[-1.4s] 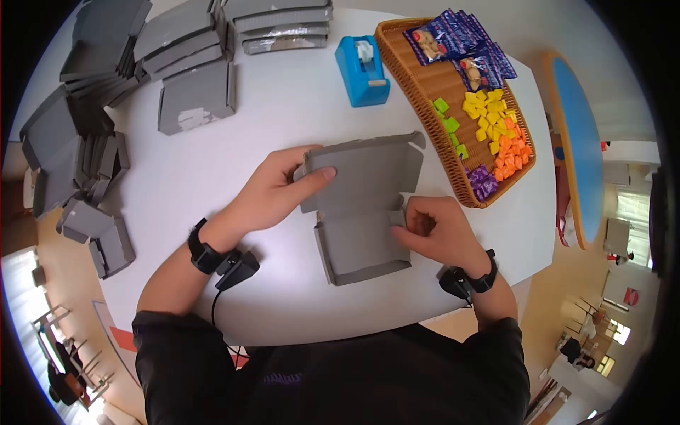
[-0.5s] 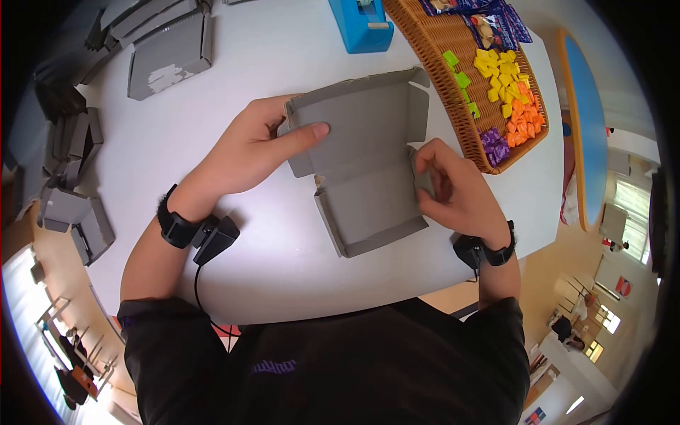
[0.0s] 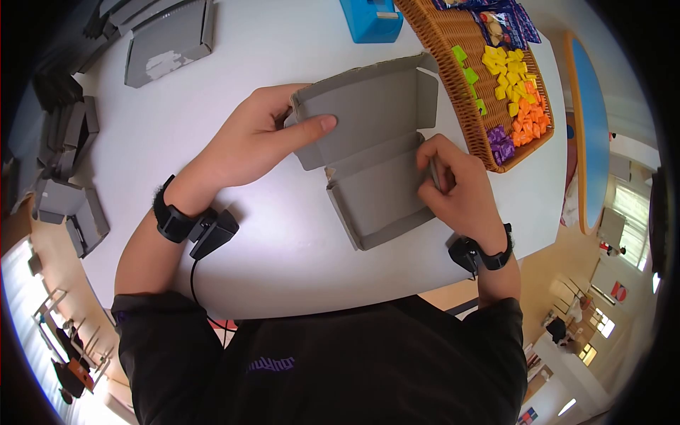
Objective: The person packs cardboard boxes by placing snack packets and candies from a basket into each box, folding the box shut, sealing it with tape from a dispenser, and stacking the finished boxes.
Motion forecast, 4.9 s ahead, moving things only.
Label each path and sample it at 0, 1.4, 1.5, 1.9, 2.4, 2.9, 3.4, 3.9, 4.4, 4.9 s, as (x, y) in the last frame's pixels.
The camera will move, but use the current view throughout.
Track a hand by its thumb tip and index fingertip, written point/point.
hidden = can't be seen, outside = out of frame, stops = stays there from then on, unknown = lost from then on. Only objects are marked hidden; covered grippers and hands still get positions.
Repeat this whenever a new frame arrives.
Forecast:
gray cardboard box: (372, 157) (361, 156) (363, 153) (363, 155) (367, 155) (360, 159) (358, 159) (367, 156) stops
blue biscuit packet: (497, 29) (497, 29) (497, 29) (497, 29) (499, 27) (398, 201) (345, 200) stops
green candy: hidden hidden hidden hidden hidden hidden hidden (478, 106) (445, 168) (396, 173)
left hand: (331, 121)/(338, 112) (323, 118)/(333, 102) (322, 120)/(334, 102) (321, 120)/(331, 102) (321, 131)/(332, 108) (323, 129)/(337, 110) (320, 135)/(328, 119) (319, 135)/(323, 120) (320, 132)/(330, 119) (321, 132)/(331, 113)
right hand: (428, 186)/(425, 169) (418, 222)/(415, 188) (417, 224)/(415, 187) (460, 212)/(463, 165) (514, 34)/(523, 37) (429, 189)/(435, 160) (396, 205)/(382, 199) (494, 115)/(497, 95) (450, 175)/(461, 159) (502, 128)/(509, 118)

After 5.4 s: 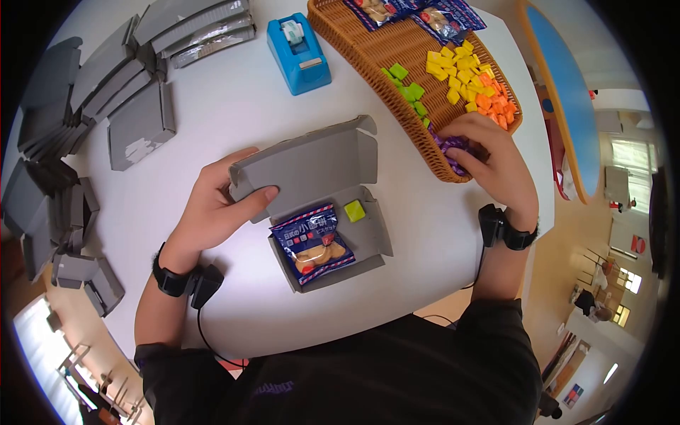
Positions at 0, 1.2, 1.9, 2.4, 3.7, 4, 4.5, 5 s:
purple candy: (450, 147) (338, 240) stops
right hand: (452, 150)/(445, 135) (372, 241)/(369, 230) (376, 236)/(370, 227) (366, 237)/(353, 211) (381, 225)/(371, 194) (377, 227)/(380, 215) (373, 233)/(363, 216) (364, 235)/(356, 209)

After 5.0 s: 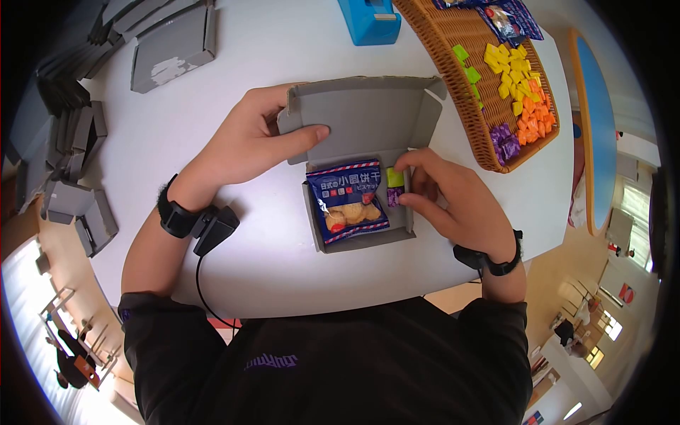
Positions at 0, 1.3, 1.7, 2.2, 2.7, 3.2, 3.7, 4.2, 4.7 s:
gray cardboard box: (358, 160) (360, 160) (361, 158) (364, 156) (358, 147) stops
left hand: (322, 134)/(329, 120) (319, 134)/(330, 110) (320, 136)/(333, 112) (322, 137)/(336, 116) (314, 114)/(320, 108) (314, 107)/(320, 103) stops
right hand: (405, 201)/(403, 171) (420, 209)/(419, 184) (421, 204)/(418, 182) (419, 195)/(415, 172) (414, 184)/(426, 137) (413, 191)/(415, 165) (414, 186)/(416, 164) (420, 190)/(418, 162) (415, 189)/(414, 166)

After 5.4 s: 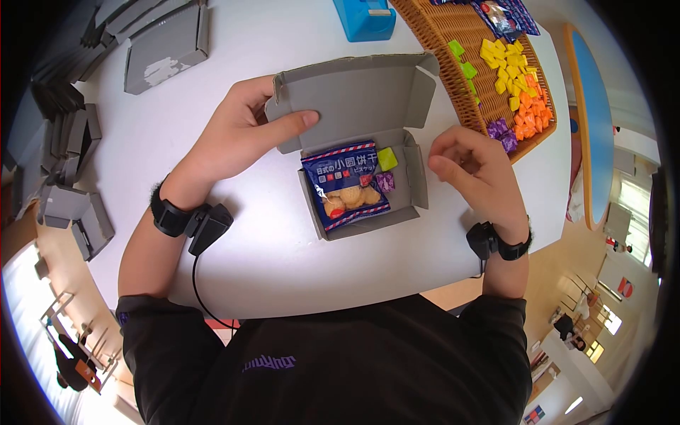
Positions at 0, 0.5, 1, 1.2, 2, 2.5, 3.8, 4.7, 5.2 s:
blue biscuit packet: (345, 185) (359, 184) (347, 188) stops
orange candy: hidden hidden hidden hidden hidden hidden (536, 107) (395, 199) (401, 205)
left hand: (314, 119)/(319, 106) (312, 120)/(320, 102) (313, 118)/(321, 102) (312, 118)/(320, 104) (308, 125)/(314, 104) (306, 120)/(314, 88) (312, 119)/(320, 104) stops
right hand: (426, 167)/(430, 157) (424, 203)/(396, 187) (422, 190)/(402, 169) (423, 195)/(405, 177) (427, 194)/(422, 161) (514, 145)/(514, 131) (542, 112)/(542, 100) (403, 203)/(397, 191) (407, 199)/(396, 183)

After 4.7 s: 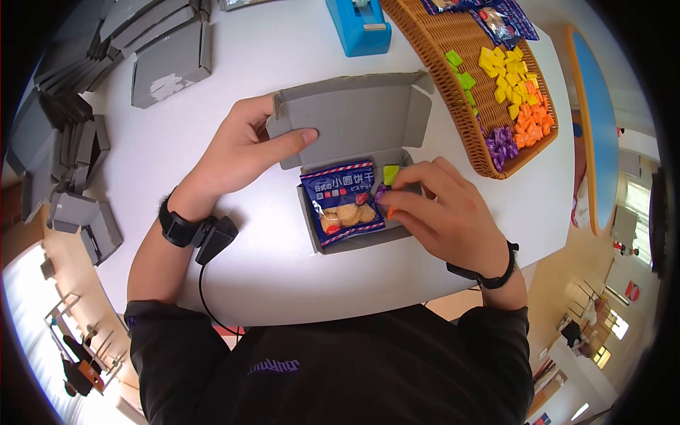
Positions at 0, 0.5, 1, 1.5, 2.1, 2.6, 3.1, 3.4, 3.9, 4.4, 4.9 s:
yellow candy: hidden hidden hidden hidden hidden (520, 112) (493, 133) (395, 202) stops
right hand: (401, 217)/(393, 205) (405, 212)/(392, 197) (413, 203)/(398, 194) (404, 222)/(403, 217) (491, 122)/(499, 98) (511, 111)/(511, 94) (492, 140)/(489, 120) (405, 210)/(402, 200) (414, 207)/(405, 192) (423, 199)/(421, 159) (418, 195)/(421, 156)

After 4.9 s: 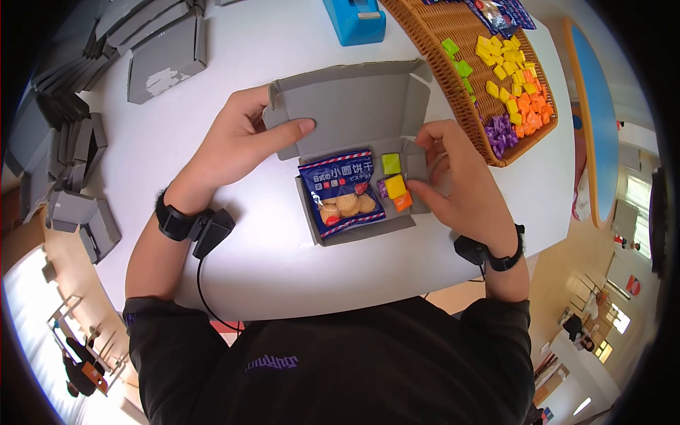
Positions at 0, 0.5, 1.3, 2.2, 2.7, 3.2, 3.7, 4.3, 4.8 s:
gray cardboard box: (353, 152) (352, 153) (349, 156) (347, 168) (340, 184) (343, 206) (341, 223) (342, 226) (338, 229)
left hand: (308, 127)/(317, 111) (309, 127)/(316, 114) (306, 126)/(314, 112) (284, 174)/(310, 116) (294, 181)/(313, 133) (277, 203)/(287, 180) (279, 204)/(311, 193) (278, 195)/(304, 192) (277, 189)/(304, 188)
right hand: (417, 183)/(420, 143) (419, 184)/(413, 163) (403, 193)/(396, 145) (412, 186)/(405, 154) (401, 205)/(412, 160) (408, 190)/(392, 163) (410, 207)/(385, 181) (410, 214)/(384, 181) (401, 241)/(377, 193)

